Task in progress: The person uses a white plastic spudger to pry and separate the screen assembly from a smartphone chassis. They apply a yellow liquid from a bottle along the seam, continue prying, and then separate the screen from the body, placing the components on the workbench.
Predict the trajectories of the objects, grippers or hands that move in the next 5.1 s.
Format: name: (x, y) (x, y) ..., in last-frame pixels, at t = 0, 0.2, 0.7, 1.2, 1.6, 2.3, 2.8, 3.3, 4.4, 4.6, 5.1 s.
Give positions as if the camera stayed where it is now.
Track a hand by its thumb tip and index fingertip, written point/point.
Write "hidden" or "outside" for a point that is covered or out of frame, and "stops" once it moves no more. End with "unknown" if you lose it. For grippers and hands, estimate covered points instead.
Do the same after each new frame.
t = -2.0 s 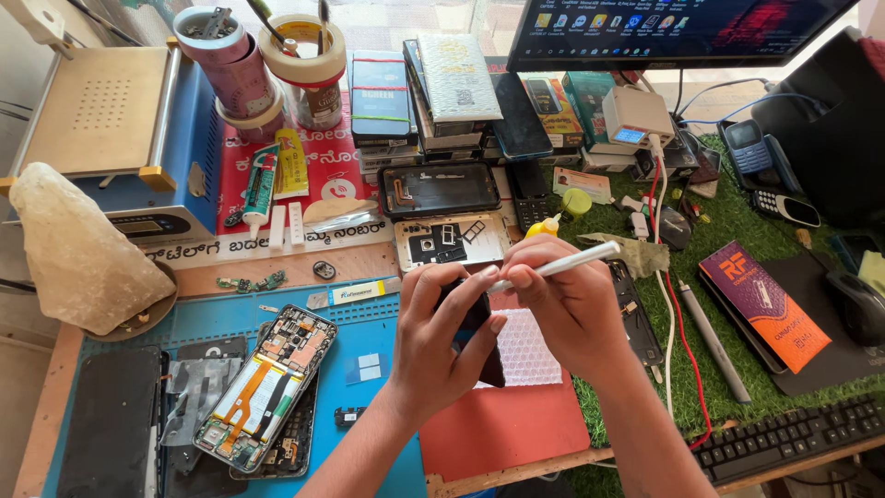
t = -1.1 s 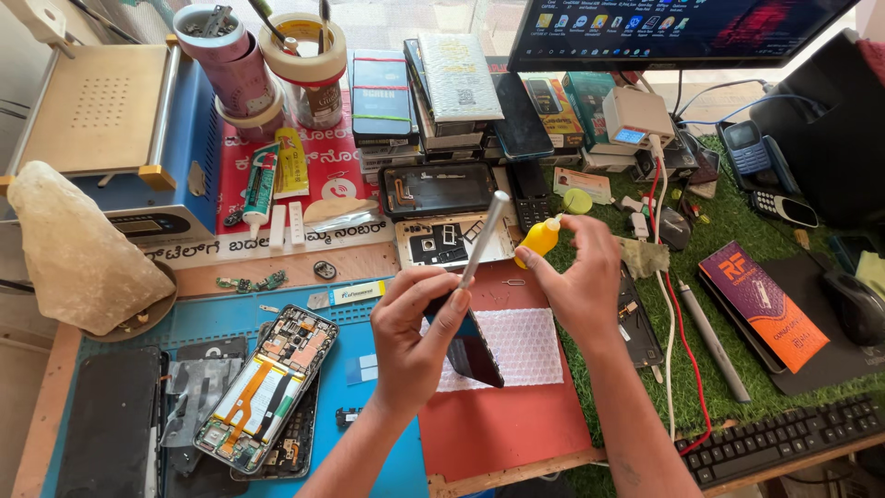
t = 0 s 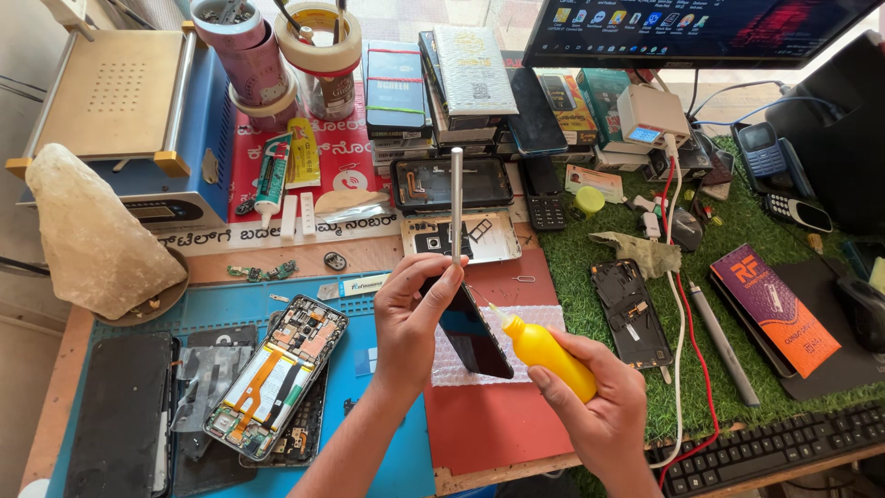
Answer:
yellow squeeze bottle: (550, 358) (548, 355) (548, 355) (548, 354) (549, 354) (557, 365) (565, 381) (576, 400) (603, 453) (629, 384) (551, 253)
right hand: (537, 373)/(551, 334) (534, 371)/(549, 332) (533, 367)/(549, 333) (534, 366)/(551, 332) (535, 366)/(552, 331) (541, 379)/(560, 341) (550, 393)/(567, 353) (560, 411)/(575, 369) (593, 465)/(604, 425) (631, 405)/(648, 363) (540, 264)/(556, 235)

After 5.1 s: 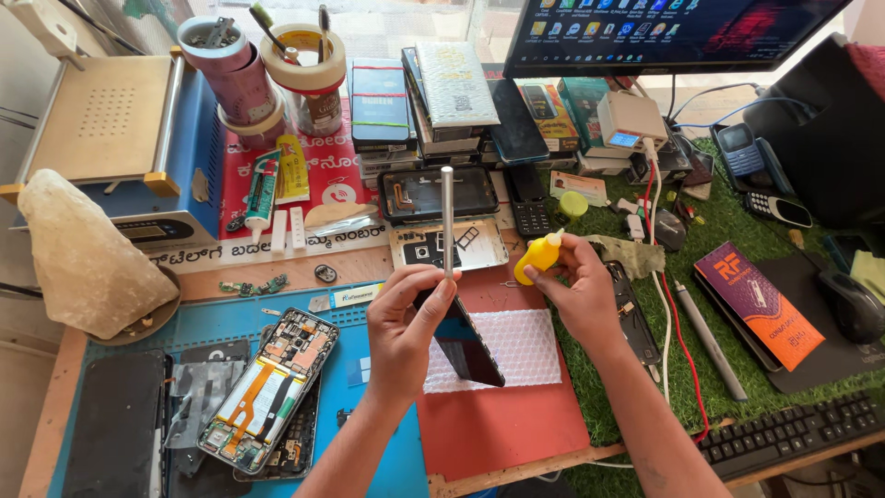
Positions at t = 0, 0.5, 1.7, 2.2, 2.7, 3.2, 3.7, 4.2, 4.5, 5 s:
silver-white pen-shaped pry tool: (448, 223) (466, 236) (569, 313) (611, 350) (628, 391) (635, 396) (634, 427) (638, 449) (640, 460) (615, 467)
smartphone chassis: (463, 342) (470, 347) (493, 351) (513, 356) (518, 352) (516, 360) (520, 374) (526, 384) stops
phone screen assembly with orange flex cable: (466, 346) (472, 351) (497, 354) (516, 357) (522, 354) (520, 360) (524, 374) (530, 386) stops
left hand: (447, 288)/(453, 277) (459, 298)/(464, 289) (488, 326)/(499, 311) (512, 347)/(512, 335) (522, 366)/(522, 351) (556, 426)/(517, 370) (569, 438)/(512, 368) (578, 462)/(513, 378) (580, 462)/(514, 378) (578, 460)/(518, 373)
right hand: (528, 270)/(542, 240) (529, 297)/(548, 256) (518, 328)/(522, 319) (554, 352)/(548, 346) (565, 379)/(561, 367) (570, 387)/(560, 379) (565, 405)/(562, 393) (571, 422)/(568, 407) (568, 427)/(567, 413) (560, 439)/(564, 419)

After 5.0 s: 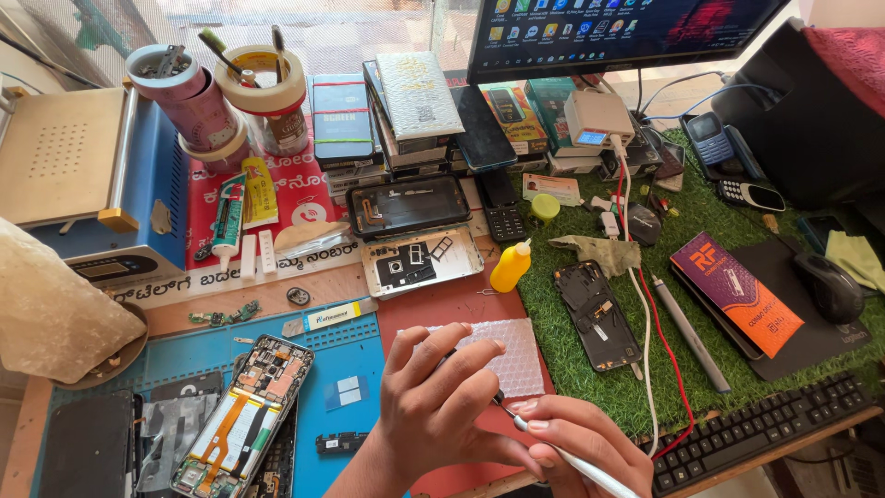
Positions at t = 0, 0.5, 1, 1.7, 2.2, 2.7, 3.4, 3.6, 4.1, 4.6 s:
silver-white pen-shaped pry tool: (588, 469) (570, 473) (566, 470) (565, 456) (561, 415) (550, 425) (532, 441) (528, 445) (516, 445) (511, 450)
smartphone chassis: (494, 394) (494, 392) (488, 391) (475, 388) (474, 361) (473, 356) (454, 369) stops
phone screen assembly with orange flex cable: (496, 396) (497, 392) (492, 391) (481, 387) (478, 359) (477, 353) (458, 369) stops
left hand: (548, 465)/(483, 382) (546, 444)/(482, 380) (536, 428)/(477, 380) (509, 440)/(474, 370) (499, 355)/(475, 338) (511, 348)/(481, 334) (483, 356)/(465, 350) (483, 357)/(467, 350) (482, 362)/(463, 355) (477, 359)/(457, 357)
right hand: (533, 445)/(536, 424) (521, 443)/(529, 426) (513, 442)/(522, 424) (510, 428)/(514, 416) (505, 395)/(509, 379) (499, 397)/(504, 387) (487, 406)/(492, 400) (483, 407)/(488, 402) (475, 410)/(481, 404) (472, 407)/(482, 407)

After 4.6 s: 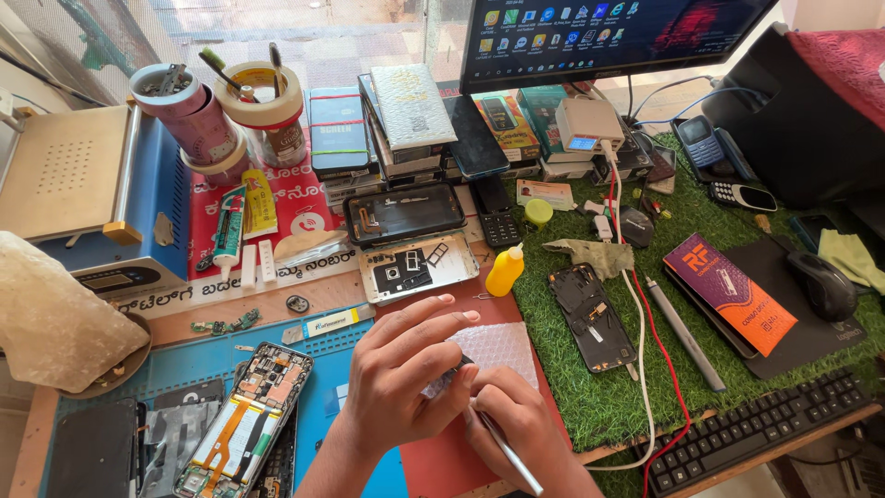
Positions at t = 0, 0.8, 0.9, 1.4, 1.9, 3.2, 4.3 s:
silver-white pen-shaped pry tool: (507, 452) (519, 436) (520, 440) (527, 450) (545, 437) (562, 408) (494, 360)
smartphone chassis: (447, 373) (449, 365) (450, 365) (451, 362) (439, 352) (417, 337) (438, 346)
phone screen assembly with orange flex cable: (452, 371) (457, 361) (458, 361) (458, 362) (445, 351) (422, 339) (445, 347)
left hand: (470, 362)/(450, 360) (466, 361)/(445, 357) (463, 359)/(444, 355) (455, 361)/(442, 353) (420, 325)/(410, 325) (400, 286)/(380, 293) (438, 353)/(426, 303)
right hand: (468, 410)/(478, 410) (484, 407)/(485, 404) (484, 409)/(486, 408) (496, 422)/(491, 419) (517, 408)/(508, 411) (550, 391)/(532, 385) (457, 396)/(472, 345)

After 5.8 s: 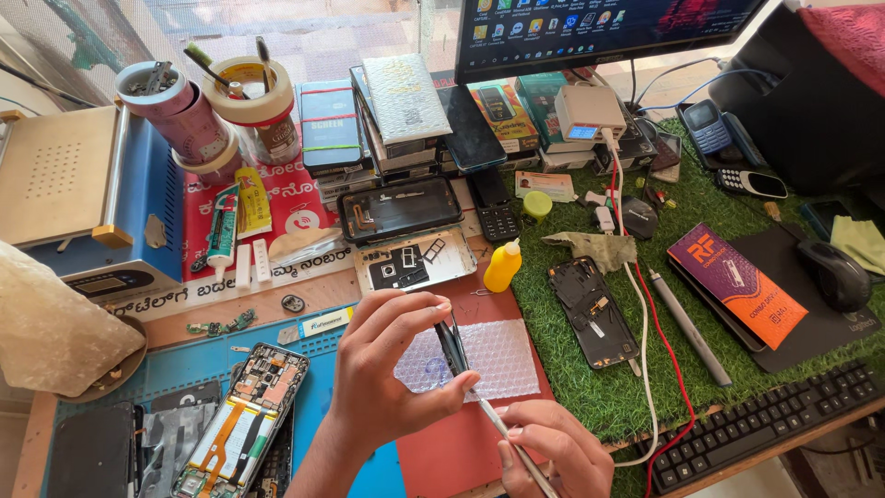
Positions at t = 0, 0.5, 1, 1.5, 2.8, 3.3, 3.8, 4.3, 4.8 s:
silver-white pen-shaped pry tool: (514, 444) (514, 445) (513, 445) (515, 446) (500, 446) (530, 462) (515, 361) stops
smartphone chassis: (449, 344) (448, 346) (449, 345) (450, 348) (451, 358) (449, 356) (453, 357) stops
phone screen assembly with orange flex cable: (458, 342) (457, 343) (459, 343) (460, 345) (465, 350) (464, 346) (469, 349) (475, 356) (479, 352)
left hand: (472, 375)/(445, 311) (472, 374)/(445, 311) (472, 375)/(445, 311) (476, 379)/(447, 315) (484, 388)/(448, 323) (483, 382)/(445, 325) (485, 387)/(448, 324) (491, 392)/(458, 324) (487, 388)/(457, 326)
right hand: (503, 436)/(521, 428) (501, 437)/(517, 429) (500, 437)/(515, 432) (501, 438)/(512, 432) (487, 434)/(496, 433) (521, 452)/(530, 442) (470, 397)/(493, 347) (481, 393)/(492, 343) (482, 394)/(500, 345)

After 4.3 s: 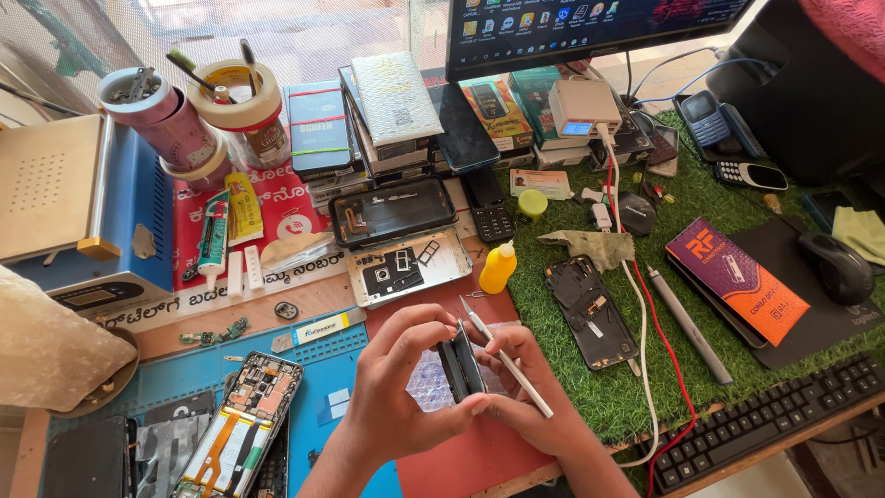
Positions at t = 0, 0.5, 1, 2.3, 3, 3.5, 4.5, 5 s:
silver-white pen-shaped pry tool: (509, 364) (513, 365) (520, 368) (542, 378) (560, 376) (572, 374) (604, 359) (609, 369)
smartphone chassis: (454, 369) (451, 370) (447, 370) (434, 364) (424, 358) (413, 352) (380, 334) (382, 343)
phone screen assembly with orange flex cable: (472, 361) (476, 357) (480, 354) (495, 352) (513, 346) (524, 341) (557, 322) (558, 325)
left hand: (486, 399)/(451, 331) (483, 396)/(451, 334) (470, 390)/(445, 335) (438, 376)/(420, 320) (412, 361)/(395, 310) (388, 345)/(369, 303) (310, 312)/(314, 286) (311, 309)/(329, 284)
right hand: (477, 399)/(489, 348) (479, 399)/(497, 349) (479, 396)/(498, 348) (493, 385)/(510, 332) (514, 374)/(531, 322) (534, 362)/(544, 305) (595, 327)/(571, 293) (603, 328)/(573, 288)

